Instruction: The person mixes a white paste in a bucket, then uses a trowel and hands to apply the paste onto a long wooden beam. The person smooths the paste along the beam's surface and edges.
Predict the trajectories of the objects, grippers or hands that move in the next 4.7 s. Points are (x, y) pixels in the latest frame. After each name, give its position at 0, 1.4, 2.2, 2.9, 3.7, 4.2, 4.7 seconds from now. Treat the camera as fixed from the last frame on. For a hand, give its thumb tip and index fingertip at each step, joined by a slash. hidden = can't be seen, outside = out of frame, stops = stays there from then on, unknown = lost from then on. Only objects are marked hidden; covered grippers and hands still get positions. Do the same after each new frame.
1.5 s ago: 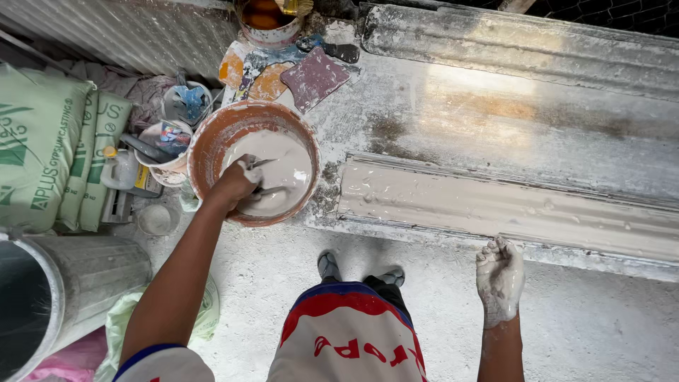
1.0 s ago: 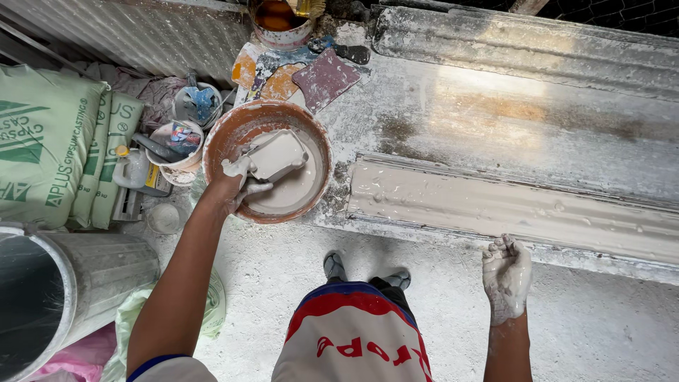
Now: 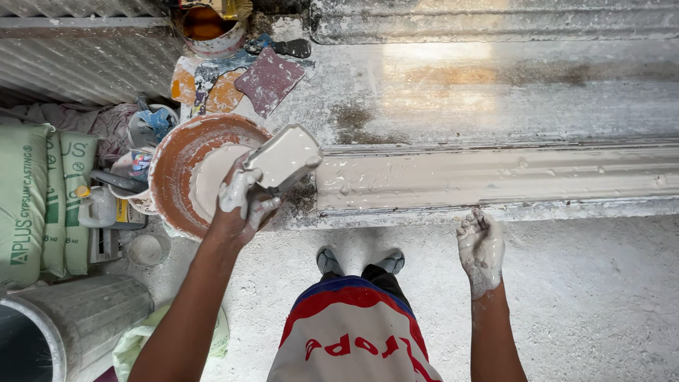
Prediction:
gray plastic scoop: (281, 159) (376, 168) (631, 156) outside outside outside outside
left hand: (256, 173)/(260, 148) (357, 174)/(348, 153) (582, 154)/(581, 134) outside outside outside outside
right hand: (486, 213)/(479, 211) (524, 234)/(514, 230) outside outside outside outside outside

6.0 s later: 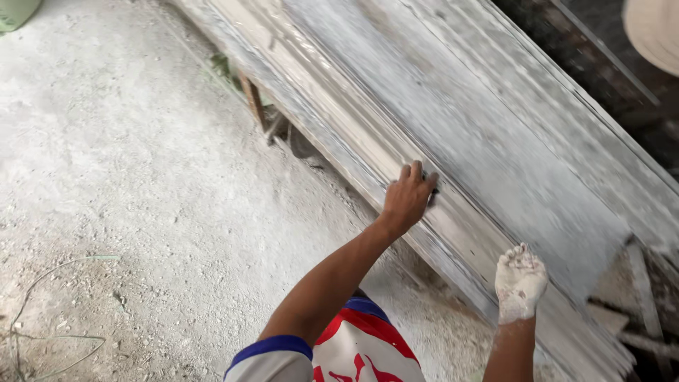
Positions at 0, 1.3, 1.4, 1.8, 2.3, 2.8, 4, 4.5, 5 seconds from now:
gray plastic scoop: (431, 187) outside outside outside outside hidden hidden hidden hidden
left hand: (433, 199)/(434, 177) outside outside outside outside outside (434, 264)/(400, 249) (535, 355)/(498, 336) outside
right hand: (535, 256)/(527, 247) outside outside outside outside outside (430, 255)/(414, 230) (544, 355)/(524, 326) outside

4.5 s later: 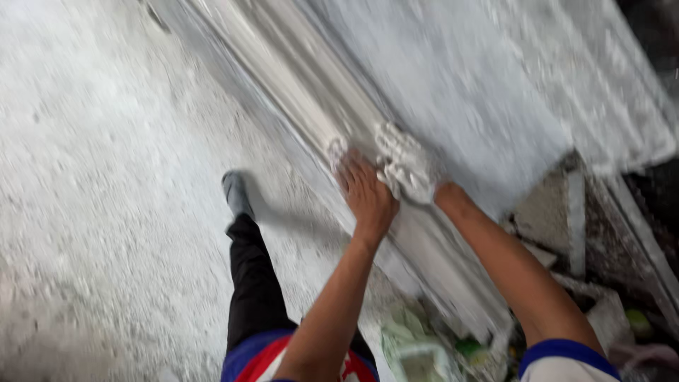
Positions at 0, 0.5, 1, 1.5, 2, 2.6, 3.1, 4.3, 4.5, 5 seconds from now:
long plaster cornice mold: (318, 101) (318, 101) (318, 101) (318, 101) (318, 101) (318, 101) (318, 101) (373, 160) (354, 151) (325, 147)
left hand: (390, 178)/(356, 156) (446, 247)/(410, 229) (528, 357)/(505, 321) (489, 381)/(502, 361) (403, 332)/(407, 308) (409, 321)/(416, 302) (412, 330)/(413, 307) (433, 293)/(430, 280) (438, 280)/(438, 276) (446, 305)/(435, 288)
right hand: (392, 170)/(382, 141) (515, 306)/(500, 282) (538, 326)/(530, 311) (517, 232)/(515, 257) (545, 270)/(541, 282) (536, 302)/(501, 291) (549, 289)/(522, 274) (516, 253)/(513, 245) (502, 256)/(501, 251) (495, 266)/(497, 262)

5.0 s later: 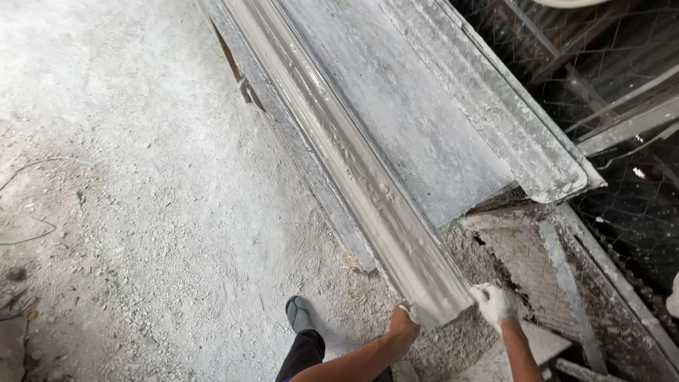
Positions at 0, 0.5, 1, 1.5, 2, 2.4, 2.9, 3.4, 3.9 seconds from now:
long plaster cornice mold: (334, 143) (337, 143) (336, 149) (338, 144) (332, 148) (335, 151) (340, 152) (396, 189) (396, 189)
left hand: (423, 324)/(414, 309) (408, 306)/(399, 295) (394, 297)/(390, 291) (394, 294)/(390, 289) (391, 296)/(390, 291) (386, 293)/(387, 291) (383, 300)/(382, 300) (406, 304)/(421, 301) outside
right hand: (470, 287)/(473, 287) (456, 277)/(456, 281) (450, 274)/(450, 277) (455, 275)/(458, 276) (450, 277)/(451, 279) (446, 275)/(445, 281) (440, 282)/(444, 281) outside outside

